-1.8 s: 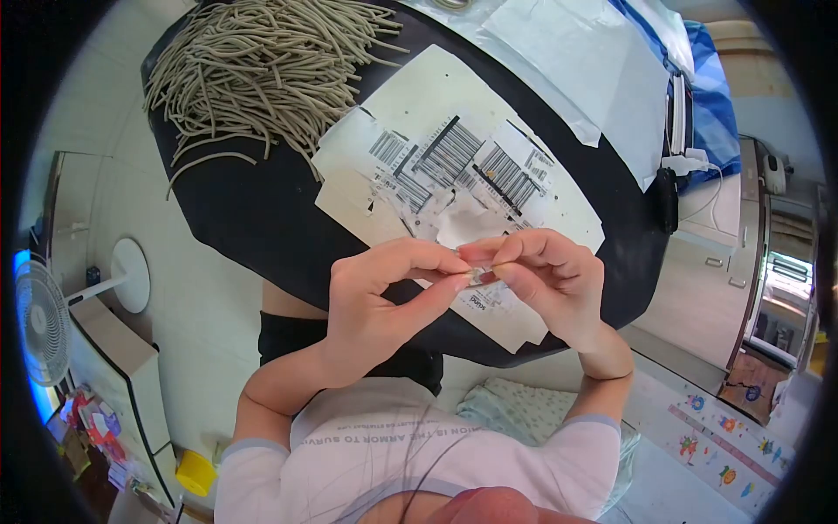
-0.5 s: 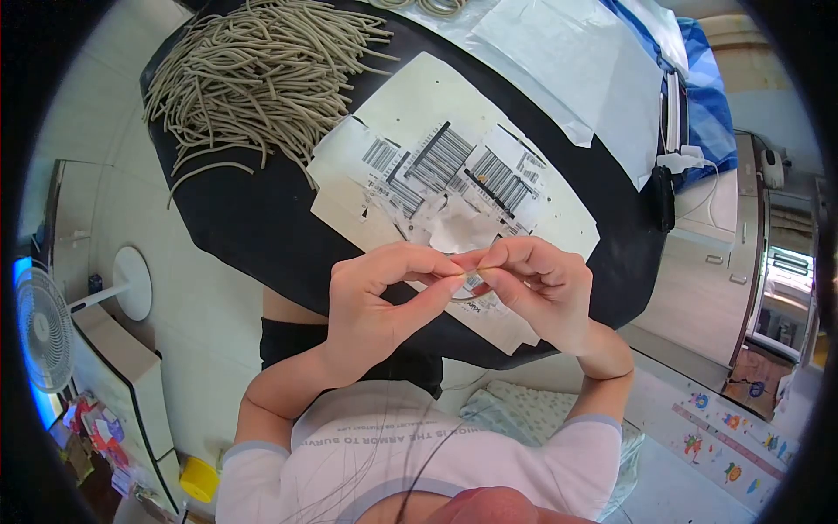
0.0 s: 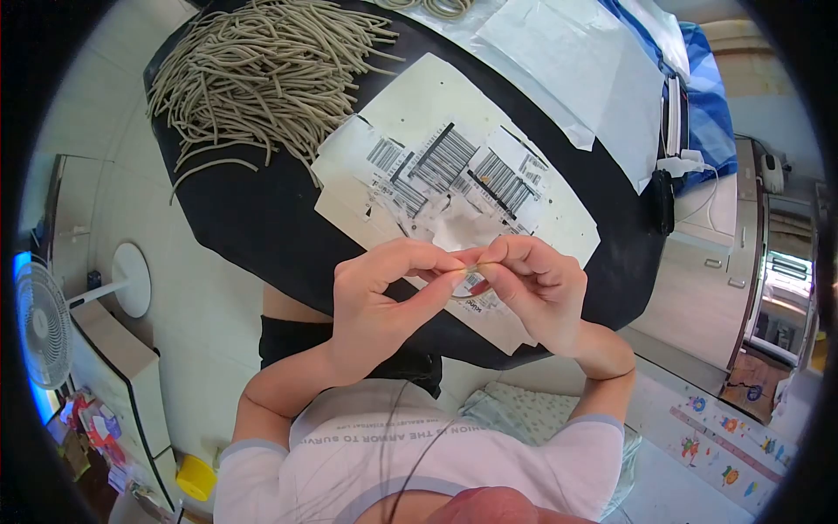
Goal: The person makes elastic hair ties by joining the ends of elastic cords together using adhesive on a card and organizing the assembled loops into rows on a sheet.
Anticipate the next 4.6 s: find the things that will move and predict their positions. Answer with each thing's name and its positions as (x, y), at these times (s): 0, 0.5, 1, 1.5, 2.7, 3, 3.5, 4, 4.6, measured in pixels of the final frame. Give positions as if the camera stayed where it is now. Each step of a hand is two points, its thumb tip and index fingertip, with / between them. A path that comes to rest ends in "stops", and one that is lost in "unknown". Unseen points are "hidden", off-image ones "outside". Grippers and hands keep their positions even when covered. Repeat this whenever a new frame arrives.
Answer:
beige elastic cord: (470, 282) (468, 281) (470, 279) (470, 274) (451, 291) (498, 208) (440, 1) stops
beige elastic cord: (209, 164) (209, 164) (209, 164) (209, 164) (209, 164) (209, 164) (220, 167) (216, 165) (432, 372)
left hand: (450, 279)/(451, 264) (449, 275)/(453, 260) (451, 275)/(453, 259) (447, 272)/(451, 259) (439, 276)/(446, 269) (370, 233)/(379, 192) (231, 167)/(221, 144) (248, 174)/(237, 157) (403, 351)/(409, 342)
right hand: (489, 273)/(477, 259) (488, 269)/(477, 250) (489, 266)/(480, 249) (507, 258)/(497, 239) (484, 280)/(485, 268) (494, 205)/(497, 193) outside/(460, 3) (484, 40)/(484, 42) (442, 361)/(408, 307)

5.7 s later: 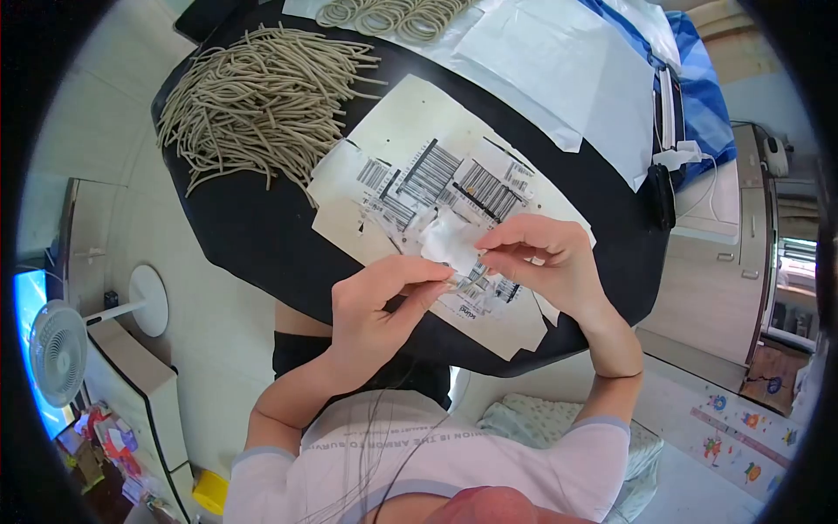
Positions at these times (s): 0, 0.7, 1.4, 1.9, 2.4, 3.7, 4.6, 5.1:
beige elastic cord: (471, 276) (468, 268) (460, 270) (454, 288) (457, 288) (452, 289) (438, 306) (361, 313)
left hand: (441, 288)/(442, 269) (443, 290)/(450, 274) (446, 290)/(446, 277) (438, 290)/(440, 273) (441, 289)/(442, 273) (440, 285)/(442, 272) (427, 290)/(428, 277) (387, 276)/(393, 263)
right hand: (489, 263)/(482, 244) (483, 258)/(481, 246) (476, 261)/(475, 248) (479, 283)/(469, 270) (479, 279)/(468, 269) (475, 278)/(465, 268) (477, 278)/(472, 264) (410, 276)/(402, 271)

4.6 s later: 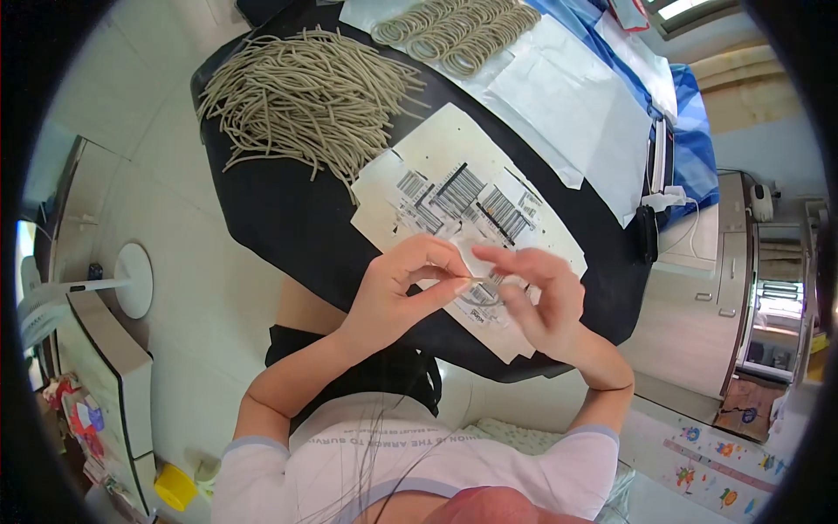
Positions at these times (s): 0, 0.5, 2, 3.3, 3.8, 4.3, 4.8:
beige elastic cord: (481, 291) (425, 287) (457, 55) hidden hidden hidden hidden
beige elastic cord: hidden hidden (340, 227) (443, 257) (459, 261) (501, 292) (486, 284)
beige elastic cord: hidden hidden (300, 158) (302, 195) stops
left hand: (457, 286)/(461, 274) (433, 267)/(440, 256) (332, 191)/(323, 184) (438, 273)/(439, 254) (455, 265)/(461, 243) (460, 285)/(456, 279) (459, 293)/(454, 278)
right hand: (500, 279)/(499, 266) (450, 270)/(442, 265) (459, 224)/(461, 211) (475, 309)/(472, 260) (486, 282)/(481, 234) (527, 290)/(525, 266) (499, 269)/(499, 258)

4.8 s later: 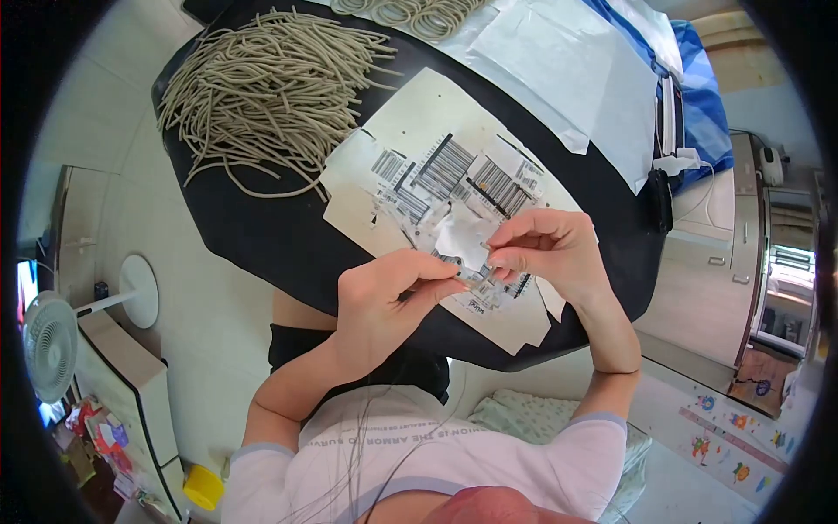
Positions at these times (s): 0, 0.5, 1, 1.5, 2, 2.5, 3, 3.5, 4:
right hand: (496, 257)/(495, 244) (495, 254)/(496, 240) (486, 256)/(490, 244) (487, 256)/(488, 244) (492, 269)/(487, 259) (494, 273)/(483, 261) (490, 274)/(479, 264) stops

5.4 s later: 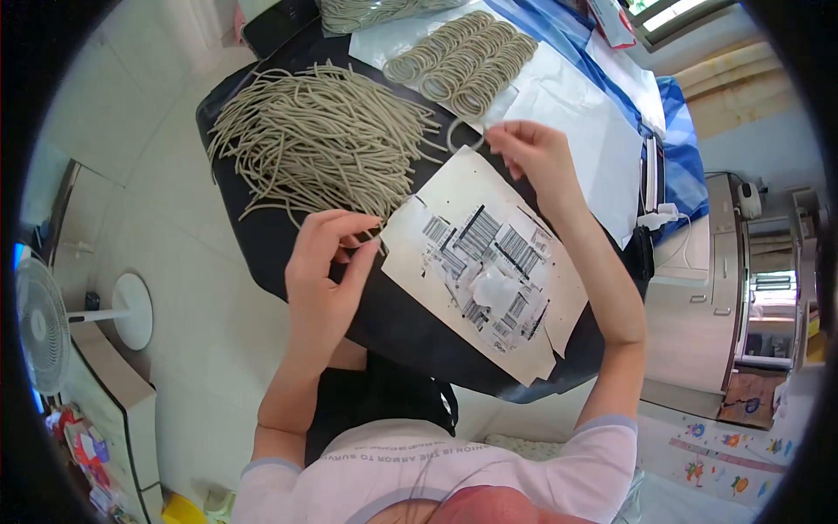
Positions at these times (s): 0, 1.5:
beige elastic cord: (465, 136) (468, 107)
left hand: (372, 245)/(370, 221) (355, 246)/(346, 241)
right hand: (490, 138)/(486, 141) (478, 162)/(467, 144)

